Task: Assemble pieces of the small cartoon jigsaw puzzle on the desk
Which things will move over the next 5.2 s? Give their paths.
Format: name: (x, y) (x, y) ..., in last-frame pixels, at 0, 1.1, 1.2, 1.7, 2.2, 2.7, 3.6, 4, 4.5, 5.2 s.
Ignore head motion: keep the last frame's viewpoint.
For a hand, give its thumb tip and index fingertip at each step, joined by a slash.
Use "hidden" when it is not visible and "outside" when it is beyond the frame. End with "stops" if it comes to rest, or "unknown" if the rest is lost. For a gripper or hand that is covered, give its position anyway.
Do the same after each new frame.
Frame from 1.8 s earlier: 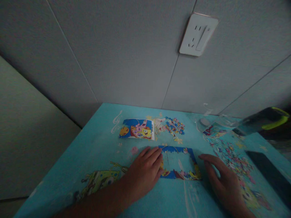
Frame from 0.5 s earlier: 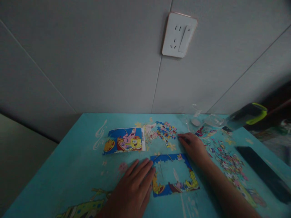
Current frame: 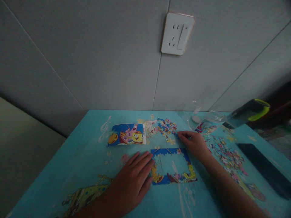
yellow and white puzzle piece: (168, 139) (168, 139) (168, 139) (167, 139) (179, 142) (185, 161) (187, 168) (188, 166) (186, 165) (181, 158)
right hand: (181, 135)/(177, 134) (178, 139)/(176, 135) (179, 138)/(176, 135) (169, 140)/(167, 138) (181, 142)/(181, 144) (187, 160)/(184, 159) (191, 167)/(187, 168) (191, 163)/(187, 166) (185, 161)/(181, 157) (181, 154)/(178, 152)

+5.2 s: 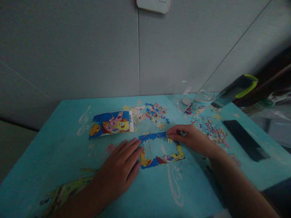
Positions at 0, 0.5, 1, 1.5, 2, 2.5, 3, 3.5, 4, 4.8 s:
yellow and white puzzle piece: (170, 140) (169, 127) (164, 126) stops
pink, white and blue puzzle piece: hidden hidden hidden hidden hidden hidden hidden (152, 106) (151, 105) (168, 135)
right hand: (169, 137)/(167, 135) (171, 123)/(170, 123) (166, 123)/(164, 121) (157, 110)/(156, 109) (154, 110)/(158, 110) (155, 111)/(156, 106) (154, 109)/(155, 107) (153, 111)/(150, 107) (153, 108)/(150, 105) (172, 136)/(169, 134)

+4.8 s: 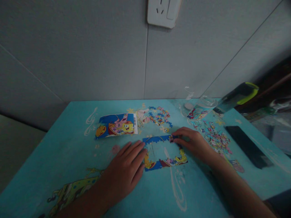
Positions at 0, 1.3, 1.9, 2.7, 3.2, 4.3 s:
right hand: (175, 140)/(172, 137) (176, 147)/(169, 144) (182, 140)/(174, 137) (186, 136)/(178, 135) (185, 136)/(178, 136) (182, 136)/(176, 135)

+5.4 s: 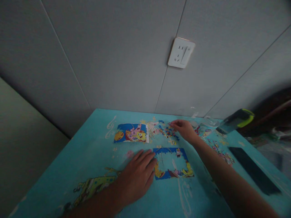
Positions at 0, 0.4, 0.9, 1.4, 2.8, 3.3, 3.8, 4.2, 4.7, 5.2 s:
dark multicolored puzzle piece: (171, 125) (182, 157) (183, 158) (182, 158) (182, 140) stops
yellow and pink puzzle piece: hidden hidden hidden hidden hidden (174, 127) (175, 126) (180, 139) (180, 159) (178, 161)
right hand: (171, 125)/(171, 126) (184, 157)/(181, 157) (186, 159)/(182, 157) (183, 161)/(180, 157) (183, 139)/(181, 139) (174, 128)/(175, 128) (176, 127)/(175, 127) (182, 139)/(181, 139) (184, 158)/(180, 161) (183, 162)/(181, 159)

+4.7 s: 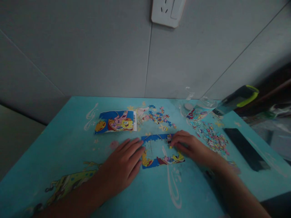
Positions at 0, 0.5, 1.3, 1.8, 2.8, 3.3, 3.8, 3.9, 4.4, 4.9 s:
right hand: (175, 145)/(171, 148) (173, 148)/(172, 146) (174, 151)/(169, 149) (179, 142)/(173, 140) (173, 151)/(171, 149) (173, 150)/(171, 148) (175, 148)/(172, 147) (176, 147)/(172, 147) (177, 147)/(169, 145) (181, 142)/(173, 141)

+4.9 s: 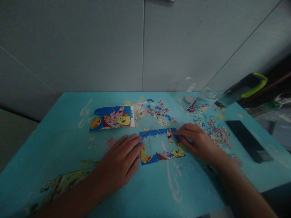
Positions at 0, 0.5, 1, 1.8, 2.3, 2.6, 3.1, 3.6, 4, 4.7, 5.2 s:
right hand: (181, 137)/(173, 136) (183, 133)/(176, 131) (182, 134)/(175, 132) (181, 135)/(174, 132) (181, 134)/(174, 133) (181, 134)/(174, 133) (181, 133)/(175, 132) (183, 130)/(177, 129) (183, 131)/(177, 130) (182, 131)/(176, 129) (153, 111)/(149, 110)

